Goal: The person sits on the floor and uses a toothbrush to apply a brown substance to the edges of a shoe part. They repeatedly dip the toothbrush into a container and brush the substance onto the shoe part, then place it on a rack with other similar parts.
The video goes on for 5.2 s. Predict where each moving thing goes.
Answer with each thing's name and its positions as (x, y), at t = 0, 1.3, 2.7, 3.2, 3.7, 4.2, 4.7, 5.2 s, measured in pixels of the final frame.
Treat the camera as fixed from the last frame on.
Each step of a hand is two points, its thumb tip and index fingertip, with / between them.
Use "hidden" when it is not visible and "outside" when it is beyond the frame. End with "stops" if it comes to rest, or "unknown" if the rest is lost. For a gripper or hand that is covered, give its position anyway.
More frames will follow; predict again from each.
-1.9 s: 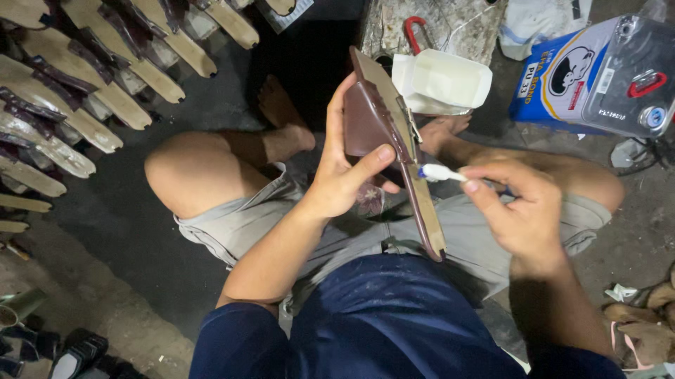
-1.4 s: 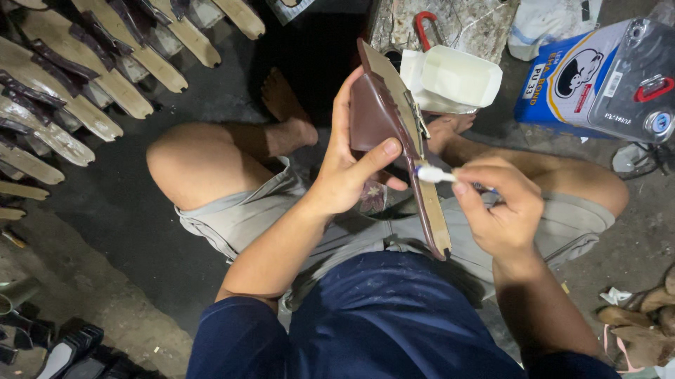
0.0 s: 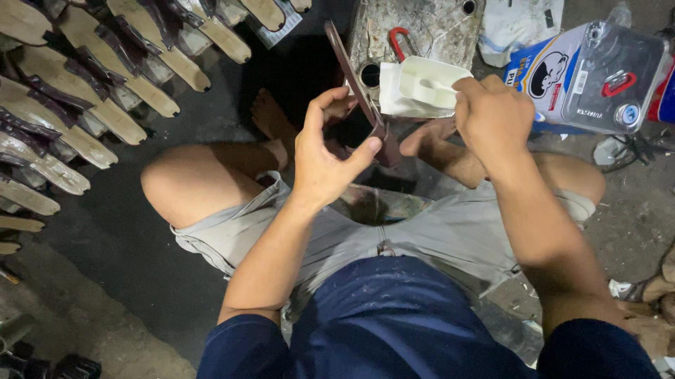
white and blue toothbrush: (454, 92) (430, 194) (453, 175) (459, 170) (462, 167) (459, 170) (455, 193) (501, 235)
brown sandal upper with tan insole: (367, 105) (384, 129) (415, 164) (419, 171) (425, 181) (419, 200) (412, 207) (418, 206)
left hand: (378, 140)/(343, 87) (386, 158)/(380, 153) (406, 196)/(406, 152) (411, 208)/(410, 153) (408, 224)/(410, 163) (403, 247)/(410, 165) (396, 248)/(405, 161) (391, 239)/(406, 163)
right hand: (456, 92)/(457, 88) (430, 195)/(431, 185) (455, 177)/(461, 165) (461, 173)/(469, 162) (463, 170)/(472, 160) (459, 172)/(466, 161) (453, 187)/(463, 180) (492, 210)/(492, 207)

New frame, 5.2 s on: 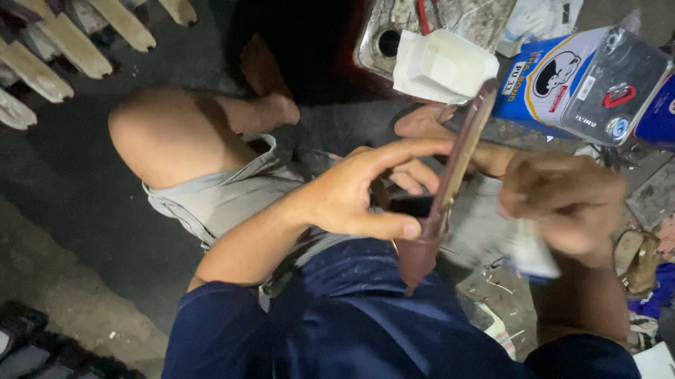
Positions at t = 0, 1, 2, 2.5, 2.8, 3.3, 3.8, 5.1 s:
white and blue toothbrush: (524, 240) (483, 155) (462, 162) (453, 168) (440, 186) (442, 185) (436, 197) (434, 190)
brown sandal upper with tan insole: (443, 200) (415, 124) (425, 146) (413, 132) (407, 124) (403, 122) (402, 119) (393, 111)
left hand: (409, 231)/(436, 150) (388, 130)/(408, 98) (399, 158)/(424, 118) (386, 138)/(405, 106) (380, 128)/(400, 97) (373, 124)/(392, 88) (368, 115)/(390, 82) (355, 103)/(392, 78)
right hand: (518, 213)/(519, 210) (487, 157)/(487, 148) (466, 160)/(470, 152) (456, 164)/(467, 158) (443, 182)/(449, 179) (448, 185)/(450, 179) (442, 192)/(448, 190) (444, 192)/(449, 184)

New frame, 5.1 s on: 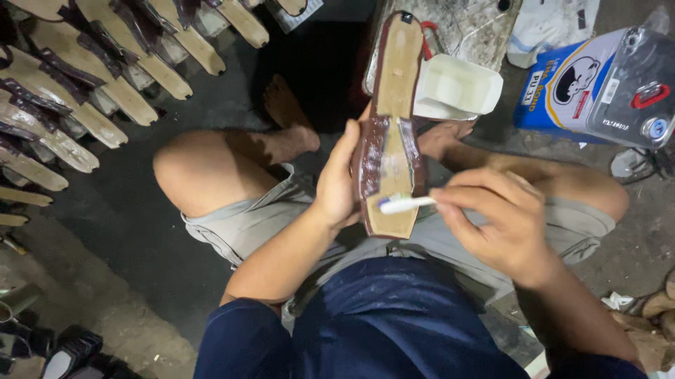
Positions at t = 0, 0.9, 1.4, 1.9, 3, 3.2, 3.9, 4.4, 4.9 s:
white and blue toothbrush: (430, 200) (436, 137) hidden hidden (450, 148) (451, 149) (473, 106) (467, 169) (445, 169)
brown sandal upper with tan insole: (391, 128) (374, 122) outside outside hidden hidden hidden hidden hidden
brown sandal upper with tan insole and gold buckle: hidden hidden hidden hidden (341, 132) (341, 118) (364, 108) (396, 136) (400, 132)
left hand: (351, 124)/(386, 99) (334, 103)/(380, 97) (331, 102)/(353, 91) (327, 104)/(350, 93) (306, 177)/(294, 76) (313, 144)/(296, 69) (384, 143)/(338, 77) (400, 174)/(379, 140) (408, 181)/(396, 170)
right hand: (441, 201)/(443, 193) (425, 146)/(425, 96) unknown

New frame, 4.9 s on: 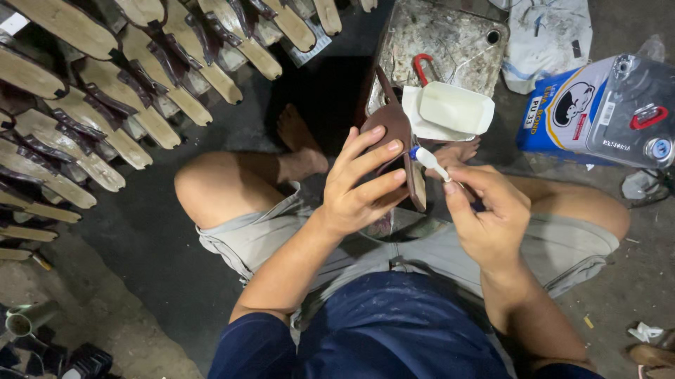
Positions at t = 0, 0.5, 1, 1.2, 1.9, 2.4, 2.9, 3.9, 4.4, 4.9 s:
white and blue toothbrush: (445, 176) (448, 181) (446, 196) (450, 189) (450, 196) (455, 195) (456, 198) (426, 211) (485, 119) (487, 146)
brown sandal upper with tan insole and gold buckle: (403, 142) (405, 144) (405, 149) (410, 151) (417, 178) (420, 190) (416, 208) (389, 184) (391, 172) (396, 175)
left hand: (412, 188)/(400, 174) (411, 192)/(401, 184) (413, 192)/(401, 173) (416, 199)/(403, 171) (416, 220)/(398, 155) (412, 233)/(405, 150) (404, 243)/(406, 156) (356, 156)/(390, 123) (356, 137)/(385, 122) (372, 160)/(376, 109)
right hand: (449, 185)/(452, 173) (453, 187)/(457, 176) (448, 199)/(456, 189) (451, 194)/(459, 184) (451, 197)/(457, 188) (457, 197)/(463, 187) (459, 196)/(463, 188) (436, 205)/(435, 195) (480, 115)/(480, 108) (492, 146)/(495, 143)

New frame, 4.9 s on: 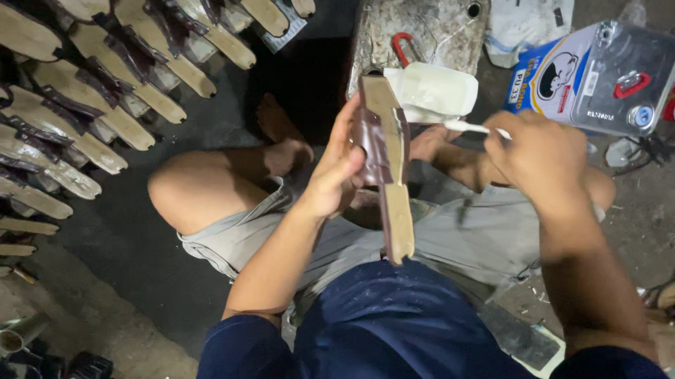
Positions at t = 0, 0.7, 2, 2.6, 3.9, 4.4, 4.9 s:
white and blue toothbrush: (480, 130) (442, 186) (461, 178) (463, 194) (449, 177) (442, 179) (444, 168)
brown sandal upper with tan insole and gold buckle: (386, 166) (397, 179) (410, 195) (408, 193) (395, 166) (390, 165) (390, 164)
left hand: (358, 153)/(362, 97) (379, 179)/(380, 112) (392, 227)/(399, 150) (393, 236)/(396, 158) (379, 166)/(362, 106) (379, 166)/(353, 105) (383, 168)/(353, 104)
right hand: (485, 129)/(488, 126) (450, 182)/(453, 176) (465, 177)/(471, 169) (467, 191)/(467, 181) (456, 176)/(453, 166) (449, 178)/(449, 168) (453, 170)/(453, 161)

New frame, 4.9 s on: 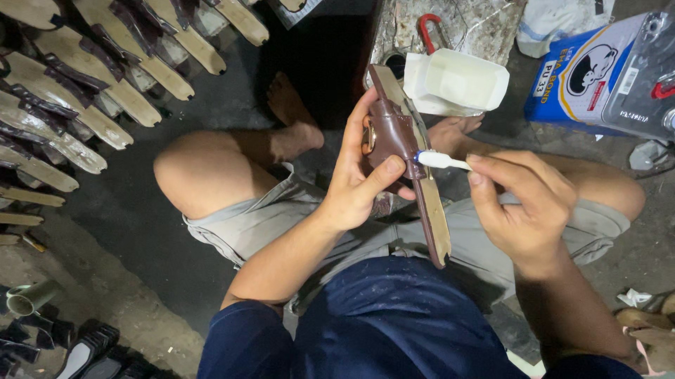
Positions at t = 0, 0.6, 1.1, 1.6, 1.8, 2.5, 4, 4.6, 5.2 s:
white and blue toothbrush: (467, 166) (464, 182) (464, 180) (501, 246) (566, 186) (501, 89) (459, 208) (474, 182) (499, 177)
brown sandal upper with tan insole and gold buckle: (408, 158) (404, 154) (402, 152) (424, 130) (458, 138) (385, 100) (413, 133) (438, 166) (449, 176)
left hand: (400, 163)/(372, 89) (394, 158)/(362, 85) (392, 156)/(359, 86) (391, 134)/(369, 84) (425, 167)/(419, 116) (399, 136)/(355, 77) (411, 149)/(409, 142) (431, 185)/(429, 155) (436, 199)/(445, 158)
right hand: (477, 169)/(479, 160) (471, 181)/(475, 173) (470, 184)/(476, 176) (460, 200)/(491, 193) (507, 165)/(537, 162) (505, 88)/(507, 85) (459, 212)/(469, 201) (476, 190)/(487, 179) (505, 179)/(510, 170)

